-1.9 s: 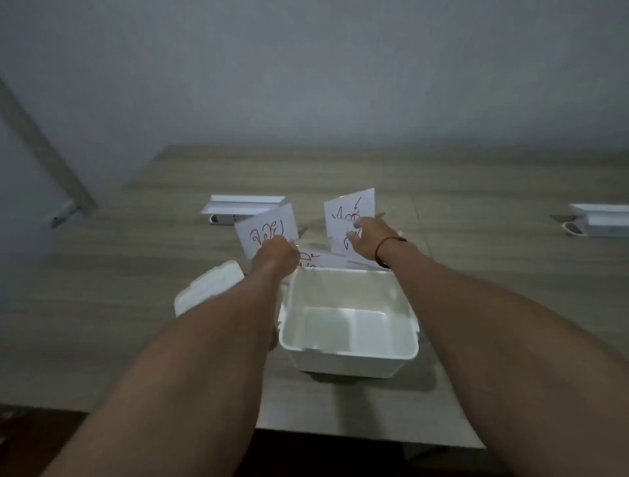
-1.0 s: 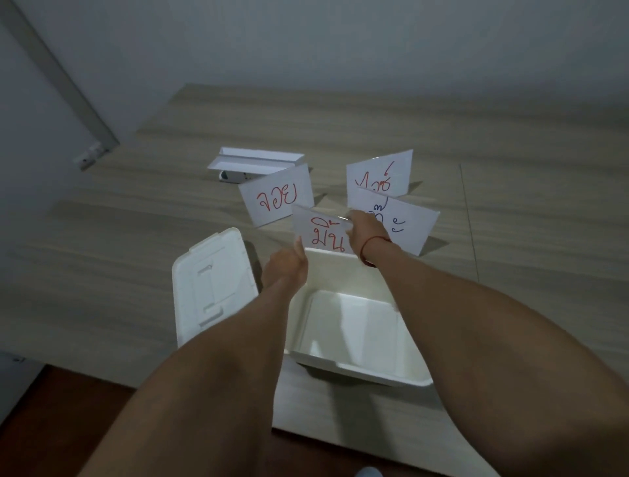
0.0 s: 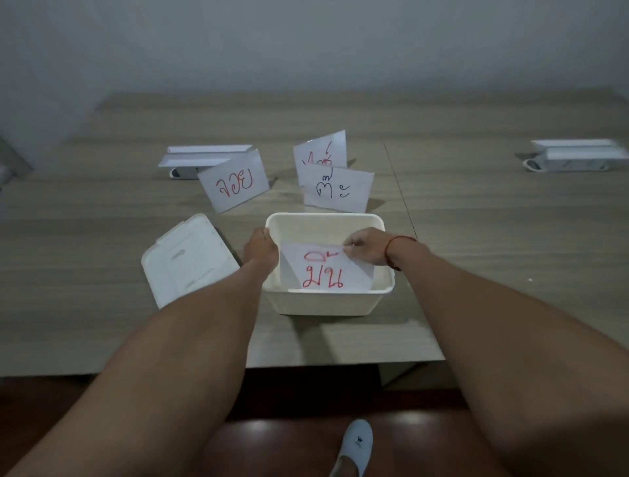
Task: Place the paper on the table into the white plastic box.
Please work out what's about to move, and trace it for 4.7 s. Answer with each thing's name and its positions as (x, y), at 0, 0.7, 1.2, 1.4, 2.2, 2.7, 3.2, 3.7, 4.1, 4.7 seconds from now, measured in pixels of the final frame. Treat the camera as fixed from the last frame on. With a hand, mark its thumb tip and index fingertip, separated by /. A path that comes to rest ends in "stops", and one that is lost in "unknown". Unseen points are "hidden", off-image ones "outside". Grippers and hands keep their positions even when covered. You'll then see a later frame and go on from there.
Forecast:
white paper card with dark writing: (337, 190) (337, 190) (325, 149) (322, 152) (328, 227) (305, 222) (305, 222) (305, 222) (305, 222) hidden
white paper card with red writing จอย: (235, 181) (235, 181) (235, 181) (235, 181) (235, 181) (235, 181) (240, 170) (240, 166) (272, 132) (305, 206)
white plastic box: (327, 266) (327, 236) (324, 215) (324, 214) (322, 216) (308, 201) (297, 194) stops
left hand: (263, 229)/(266, 236) (268, 210)/(268, 217) (269, 188)/(268, 199) (268, 187)/(269, 200) (269, 202)/(264, 208) (256, 193)/(254, 195) (228, 163)/(225, 164) (226, 161)/(225, 153) (254, 101)/(255, 106) (289, 180)/(280, 198)
right hand: (344, 250)/(342, 254) (349, 193)/(351, 195) (342, 167)/(340, 165) (338, 165)/(333, 165) (332, 210)/(325, 218) (342, 190)/(341, 172) (340, 179)/(343, 154) (340, 179)/(343, 153) (341, 181)/(346, 174) (344, 188)/(349, 182)

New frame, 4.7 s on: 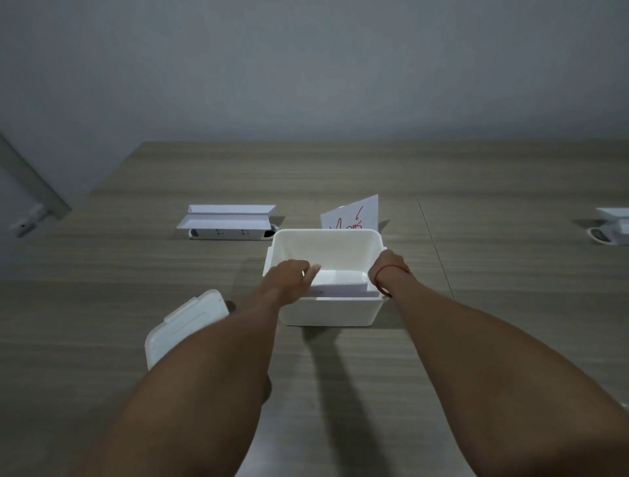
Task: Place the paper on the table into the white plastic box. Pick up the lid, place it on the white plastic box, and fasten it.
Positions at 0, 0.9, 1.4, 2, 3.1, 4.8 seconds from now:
white paper card with red writing ไอซ์: (351, 216) (346, 219) (341, 199) (341, 237) (345, 293) (345, 293)
white plastic box: (327, 276) (324, 256) (328, 260) (339, 283) (343, 299) (343, 299)
white plastic lid with handle: (187, 329) (187, 329) (187, 329) (187, 329) (209, 357) (289, 216)
left hand: (316, 265)/(304, 284) (282, 221)/(283, 239) (279, 231)/(274, 240) (273, 262)/(273, 263) (148, 341)/(139, 358) (227, 223)/(214, 222)
right hand: (380, 275)/(385, 264) (351, 208)/(342, 206) (342, 190)/(338, 181) (337, 207)/(332, 206) (210, 313)/(221, 297) (337, 211)/(342, 209)

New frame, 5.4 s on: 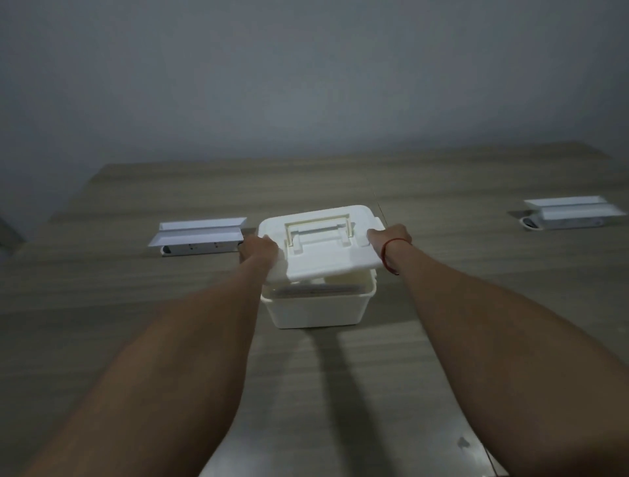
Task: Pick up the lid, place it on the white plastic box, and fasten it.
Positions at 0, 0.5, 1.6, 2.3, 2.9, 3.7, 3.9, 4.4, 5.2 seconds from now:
white plastic box: (318, 294) (318, 294) (318, 294) (318, 294) (318, 294) (318, 294) (318, 294) (319, 289) (298, 242)
white plastic lid with handle: (320, 243) (318, 265) (314, 266) (314, 267) (313, 265) (315, 263) (314, 263) (313, 261) (298, 234)
left hand: (264, 238)/(255, 245) (267, 252)/(261, 258) (265, 256)/(253, 265) (268, 255)/(256, 265) (264, 253)/(262, 254) (263, 245)/(259, 252) (280, 234)/(260, 254) (289, 258)/(260, 257) (265, 219)/(247, 219)
right hand: (372, 236)/(382, 238) (367, 262)/(374, 263) (360, 252)/(366, 260) (342, 245)/(362, 262) (355, 244)/(370, 254) (358, 235)/(366, 246) (338, 228)/(362, 246) (336, 254)/(361, 242) (320, 220)/(343, 215)

